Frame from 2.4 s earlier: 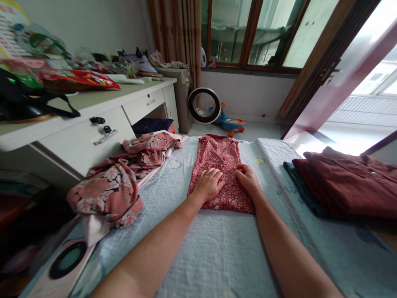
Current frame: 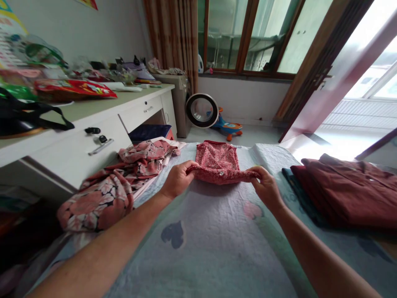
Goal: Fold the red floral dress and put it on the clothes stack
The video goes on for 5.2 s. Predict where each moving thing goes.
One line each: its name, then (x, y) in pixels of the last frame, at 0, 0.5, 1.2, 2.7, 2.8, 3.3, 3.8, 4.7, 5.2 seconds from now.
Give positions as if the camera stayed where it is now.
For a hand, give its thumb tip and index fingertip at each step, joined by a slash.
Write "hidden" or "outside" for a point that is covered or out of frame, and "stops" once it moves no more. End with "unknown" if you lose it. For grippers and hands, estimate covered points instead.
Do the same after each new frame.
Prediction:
red floral dress: (219, 165) (219, 156) (218, 159) (218, 156) (218, 155) (221, 168) (221, 224) (217, 237) (216, 235)
left hand: (198, 171)/(200, 169) (205, 136)/(204, 138) (201, 154)/(204, 149) unknown
right hand: (250, 177)/(248, 174) (240, 144)/(240, 143) (234, 152)/(235, 146) (228, 151)/(229, 149) (229, 149)/(230, 146) (237, 158)/(239, 154) (247, 216)/(247, 206) (255, 252)/(256, 235) (218, 235)/(216, 215)

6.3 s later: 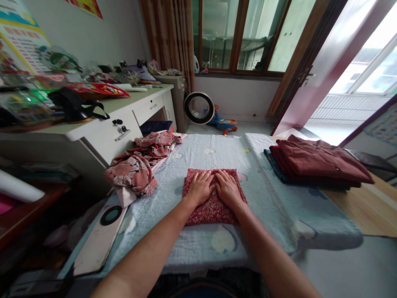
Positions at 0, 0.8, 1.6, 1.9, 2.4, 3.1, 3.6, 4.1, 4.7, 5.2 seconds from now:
left hand: (215, 184)/(214, 174) (206, 184)/(203, 174) (221, 222)/(225, 207) (221, 225)/(226, 209) (220, 225)/(226, 208) (221, 225)/(225, 208) (221, 226)/(226, 208) (207, 193)/(208, 181) (197, 182)/(193, 178) (201, 183)/(200, 179)
right hand: (218, 182)/(216, 174) (226, 182)/(229, 172) (214, 191)/(210, 182) (206, 191)/(204, 179) (206, 181)/(206, 170) (201, 187)/(202, 173) (204, 181)/(204, 170) (219, 183)/(218, 174) (231, 184)/(234, 184) (228, 182)/(230, 182)

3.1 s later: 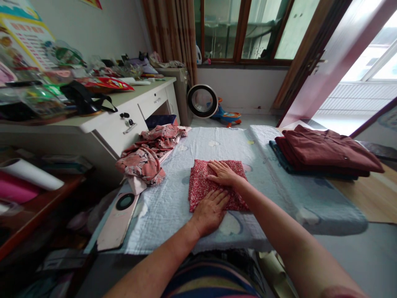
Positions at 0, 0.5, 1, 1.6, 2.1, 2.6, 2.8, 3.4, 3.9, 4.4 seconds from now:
red floral dress: (218, 185) (218, 185) (219, 187) (219, 186) (220, 186) (222, 169) (222, 148) (220, 178) (219, 185) (219, 183)
left hand: (226, 211)/(231, 196) (227, 213)/(232, 196) (213, 183)/(214, 171) (202, 172)/(199, 169) (207, 173)/(206, 169) (207, 159)/(206, 153) (206, 145)/(205, 135) (196, 190)/(203, 187) (200, 203)/(207, 193) (201, 204)/(212, 200)
right hand: (207, 177)/(207, 164) (210, 171)/(209, 162) (224, 174)/(223, 165) (236, 174)/(238, 175) (233, 172)/(235, 172) (241, 158)/(239, 154) (241, 147)/(240, 142) (244, 185)/(241, 180) (253, 198)/(245, 195) (238, 193)/(237, 191)

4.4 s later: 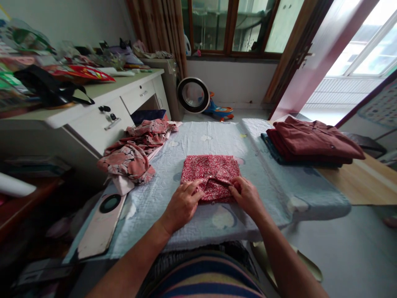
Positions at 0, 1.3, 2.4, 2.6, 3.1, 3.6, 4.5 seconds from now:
left hand: (194, 200)/(205, 195) (181, 191)/(191, 184) (195, 191)/(206, 184) (198, 194)/(207, 186) (197, 195)/(196, 192) (197, 197)/(200, 193) (222, 202)/(222, 181)
right hand: (231, 187)/(231, 185) (220, 201)/(214, 194) (227, 191)/(224, 186) (228, 193)/(222, 188) (213, 184)/(206, 180) (207, 185)/(206, 187) (235, 177)/(229, 171)

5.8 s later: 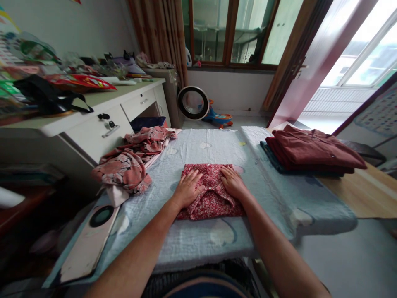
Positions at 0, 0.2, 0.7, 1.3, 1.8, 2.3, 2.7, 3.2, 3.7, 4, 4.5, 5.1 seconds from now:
left hand: (203, 187)/(202, 176) (203, 187)/(202, 176) (198, 204)/(195, 197) (189, 206)/(196, 201) (182, 191)/(183, 187) (189, 185)/(186, 183) (191, 190)/(191, 186) (196, 188)/(194, 187) (190, 176)/(196, 170) (188, 175)/(190, 171) (169, 194)/(169, 193) (190, 197)/(188, 194)
right hand: (222, 178)/(219, 170) (222, 177)/(221, 169) (230, 184)/(231, 185) (230, 205)/(229, 203) (242, 186)/(242, 185) (236, 185)/(237, 187) (233, 182)/(235, 178) (230, 180)/(229, 179) (232, 190)/(232, 186) (228, 204)/(229, 201) (235, 178)/(235, 178) (215, 173)/(219, 176)

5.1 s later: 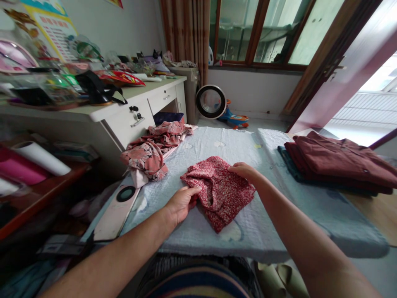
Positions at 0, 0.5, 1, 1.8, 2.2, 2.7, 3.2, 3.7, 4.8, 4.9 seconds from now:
left hand: (202, 189)/(200, 187) (202, 186)/(199, 176) (203, 166)/(204, 162) (194, 189)/(195, 183) unknown
right hand: (227, 172)/(231, 175) (230, 173)/(231, 173) (237, 190)/(238, 188) (230, 172)/(230, 171) (226, 170)/(226, 171) (237, 175)/(234, 172) (246, 189)/(245, 183) (246, 195)/(249, 186) (250, 185)/(249, 183) (249, 189)/(247, 186)

